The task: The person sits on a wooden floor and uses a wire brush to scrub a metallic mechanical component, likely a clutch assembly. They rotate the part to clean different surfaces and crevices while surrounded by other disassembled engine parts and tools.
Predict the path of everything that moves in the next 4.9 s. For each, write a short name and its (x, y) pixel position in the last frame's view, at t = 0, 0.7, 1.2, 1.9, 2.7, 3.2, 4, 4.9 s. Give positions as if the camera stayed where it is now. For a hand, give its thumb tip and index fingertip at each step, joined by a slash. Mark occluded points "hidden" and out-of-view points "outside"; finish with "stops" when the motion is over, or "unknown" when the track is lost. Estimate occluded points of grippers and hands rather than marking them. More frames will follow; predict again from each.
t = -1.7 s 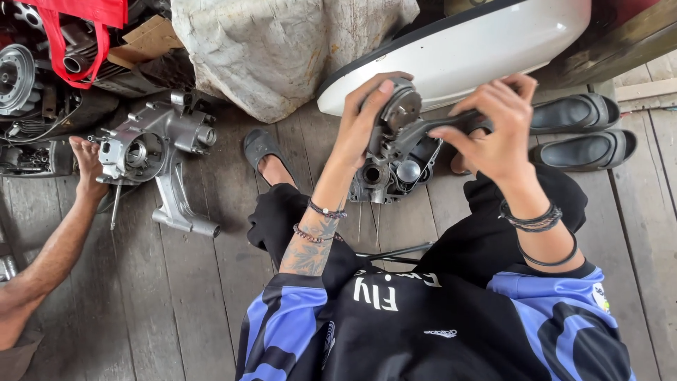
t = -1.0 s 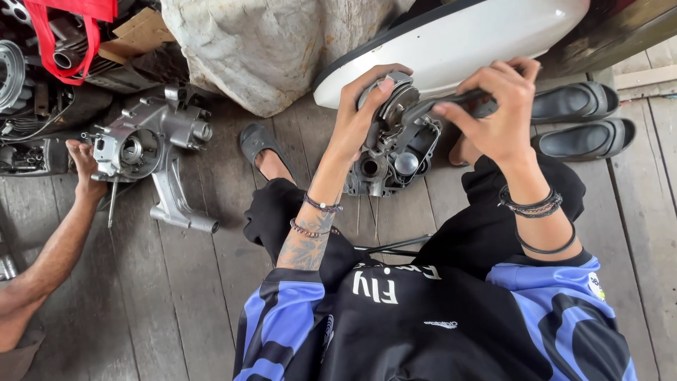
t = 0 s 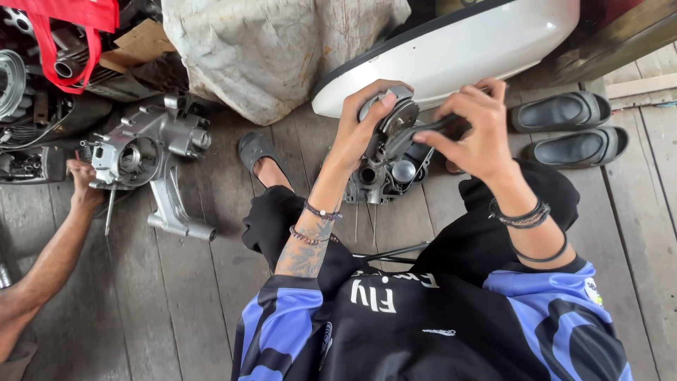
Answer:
metal clutch housing: (389, 120) (388, 112) (397, 119) (398, 112) (374, 110) (373, 111) (406, 141) (408, 146)
wire brush: (442, 125) (467, 98) (453, 115) (451, 118) (413, 115) (405, 138) (475, 112) (476, 120)
left hand: (394, 93)/(411, 97) (391, 89)/(411, 89) (411, 99)/(421, 88) (393, 92)/(409, 77) (355, 89)/(370, 77) (348, 71)/(383, 62) (424, 155)/(421, 117) (438, 183)/(425, 125)
right hand: (414, 139)/(438, 124) (441, 103)/(472, 96) (423, 125)/(449, 113) (426, 128)/(457, 114) (419, 121)/(420, 125) (402, 136)/(408, 137) (441, 138)/(454, 117) (439, 171)/(455, 134)

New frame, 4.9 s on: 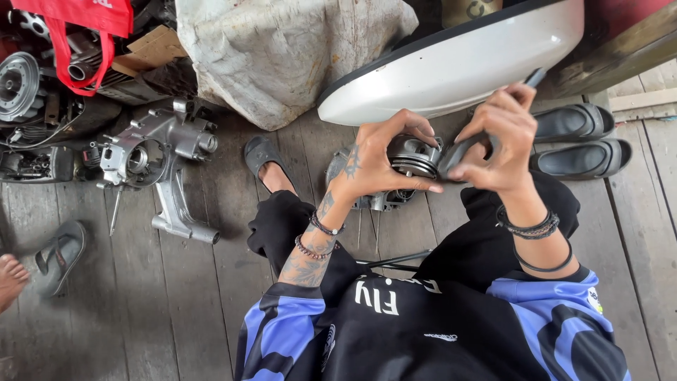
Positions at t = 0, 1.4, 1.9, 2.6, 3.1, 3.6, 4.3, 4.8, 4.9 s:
metal clutch housing: (415, 157) (398, 155) (400, 156) (394, 158) (392, 157) (393, 158) (390, 158) (390, 157) (391, 149)
wire brush: (481, 132) (467, 120) (468, 120) (453, 136) (460, 119) (467, 108) (456, 129) (461, 113) (456, 111)
left hand: (443, 193)/(432, 137) (432, 187)/(416, 136) (432, 186)/(413, 136) (425, 185)/(410, 143) (423, 187)/(405, 142) (423, 188)/(402, 144) (422, 189)/(401, 145) (422, 186)/(398, 141) (425, 169)/(397, 132)
right hand: (445, 182)/(460, 145) (428, 168)/(445, 128) (430, 161)/(450, 127) (422, 185)/(433, 145) (431, 163)/(446, 123) (430, 147)/(452, 114) (435, 180)/(443, 138) (432, 141)/(452, 118) (436, 112)/(447, 116)

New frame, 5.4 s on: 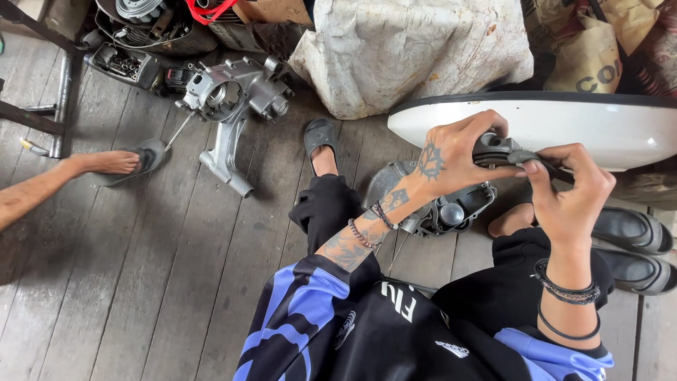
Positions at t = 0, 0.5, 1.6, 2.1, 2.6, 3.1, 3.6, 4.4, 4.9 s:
metal clutch housing: (493, 152) (494, 148) (459, 133) (468, 135) (480, 136) (483, 163) (495, 176) (501, 181) (504, 179)
wire brush: (548, 165) (545, 166) (484, 182) (492, 177) (508, 180) (588, 176) (558, 175) (555, 180) (563, 177)
left hand: (525, 169)/(501, 137) (526, 176)/(501, 131) (440, 86)/(478, 103) (453, 104)/(481, 121) (460, 94)/(507, 89) (487, 143)/(532, 123) (504, 180)/(516, 152) (503, 184)/(522, 159) (501, 182)/(524, 154)
right hand: (530, 154)/(542, 162) (530, 158)/(538, 164) (457, 186)/(493, 135) (471, 181)/(504, 135) (495, 183)/(512, 143) (593, 178)/(562, 173) (543, 201)/(542, 175) (544, 218)/(544, 186) (544, 211)/(548, 178)

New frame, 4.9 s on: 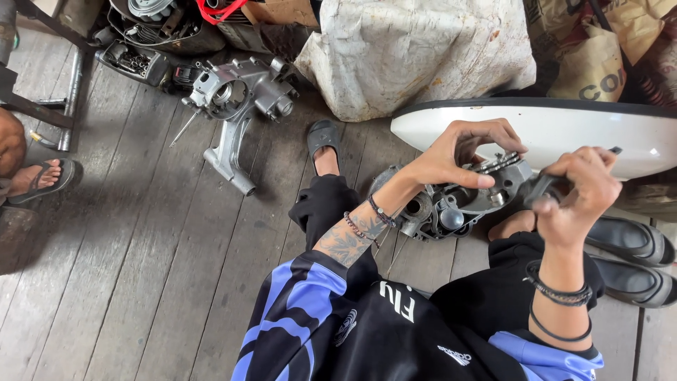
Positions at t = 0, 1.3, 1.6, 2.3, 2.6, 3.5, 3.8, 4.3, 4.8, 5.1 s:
metal clutch housing: (499, 180) (498, 183) (498, 186) (492, 179) (482, 167) (480, 165) stops
wire brush: (559, 180) (560, 181) (562, 186) (557, 185) (545, 185) (577, 180) (568, 184) (576, 181) (561, 186) (576, 183)
left hand: (496, 182)/(519, 155) (496, 186)/(520, 160) (499, 188)/(520, 163) (488, 181)/(516, 151) (485, 157)/(507, 127) (490, 151)/(503, 133) (489, 140)/(502, 125) (490, 146)/(500, 129) (488, 140)/(498, 128) (492, 143)/(507, 127)
right hand: (538, 212)/(545, 182) (537, 222)/(546, 184) (534, 221)/(548, 189) (550, 212)/(550, 183) (495, 218)/(524, 190) (497, 208)/(542, 179) (472, 216)/(522, 191) (487, 202)/(547, 187) (469, 215)/(514, 189) (479, 211)/(527, 185)

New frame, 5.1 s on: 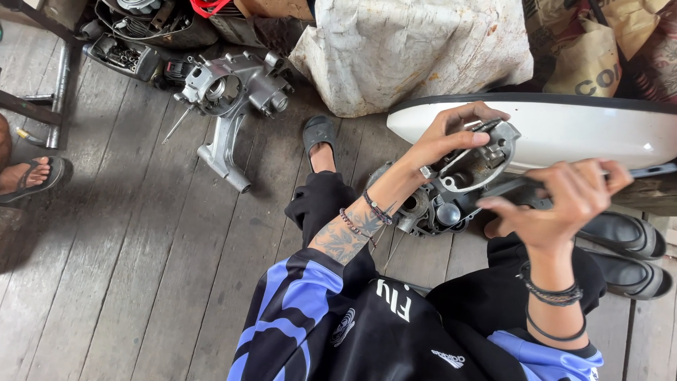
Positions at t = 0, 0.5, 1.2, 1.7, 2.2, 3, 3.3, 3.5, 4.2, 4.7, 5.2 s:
wire brush: (573, 179) (552, 183) (544, 182) (566, 178) (577, 177) (576, 176) (551, 181) (571, 177) (576, 177) (575, 174) (569, 176)
left hand: (490, 139)/(504, 122) (483, 134)/(493, 121) (481, 132)/(495, 121) (487, 136)/(500, 122) (492, 144)/(500, 129) (489, 146)/(496, 127) (483, 137)/(493, 117) (487, 144)/(493, 127) (488, 139)/(494, 122) (489, 134)/(499, 122) (484, 126)/(494, 112)
right hand: (477, 208)/(524, 181) (459, 209)/(507, 188) (447, 210)/(500, 194) (476, 204)/(523, 175) (489, 200)/(543, 182) (484, 196)/(541, 182) (462, 206)/(505, 181) (479, 202)/(534, 182) (484, 198)/(536, 177) (487, 194)/(538, 180) (482, 194)/(531, 180)

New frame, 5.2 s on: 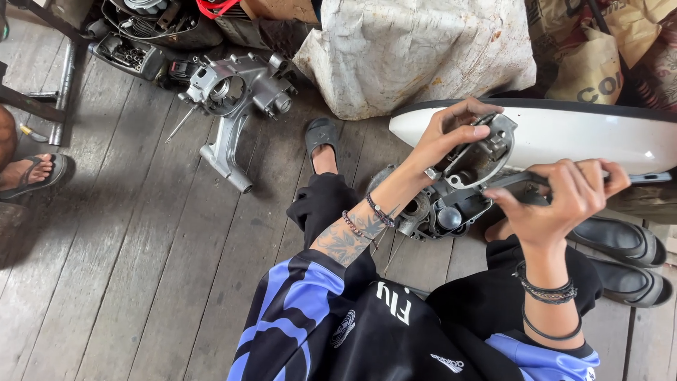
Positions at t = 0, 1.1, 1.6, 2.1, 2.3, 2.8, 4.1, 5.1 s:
metal clutch housing: (475, 152) (468, 125) (469, 127) (466, 126) (468, 128) (470, 131) (479, 133) (477, 132)
wire brush: (571, 181) (542, 163) (532, 167) (517, 170) (532, 166) (522, 172) (482, 189) (488, 187)
left hand: (487, 131)/(498, 117) (453, 104)/(479, 96) (451, 102)/(472, 82) (442, 105)/(457, 88) (441, 107)/(460, 90) (445, 106)/(470, 92) (454, 107)/(482, 96) (451, 107)/(481, 96)
right hand: (484, 198)/(533, 185) (461, 179)/(507, 170) (460, 184)/(504, 173) (438, 196)/(482, 182) (455, 183)/(507, 178) (435, 199)/(491, 191) (466, 195)/(473, 195) (476, 183)/(482, 184)

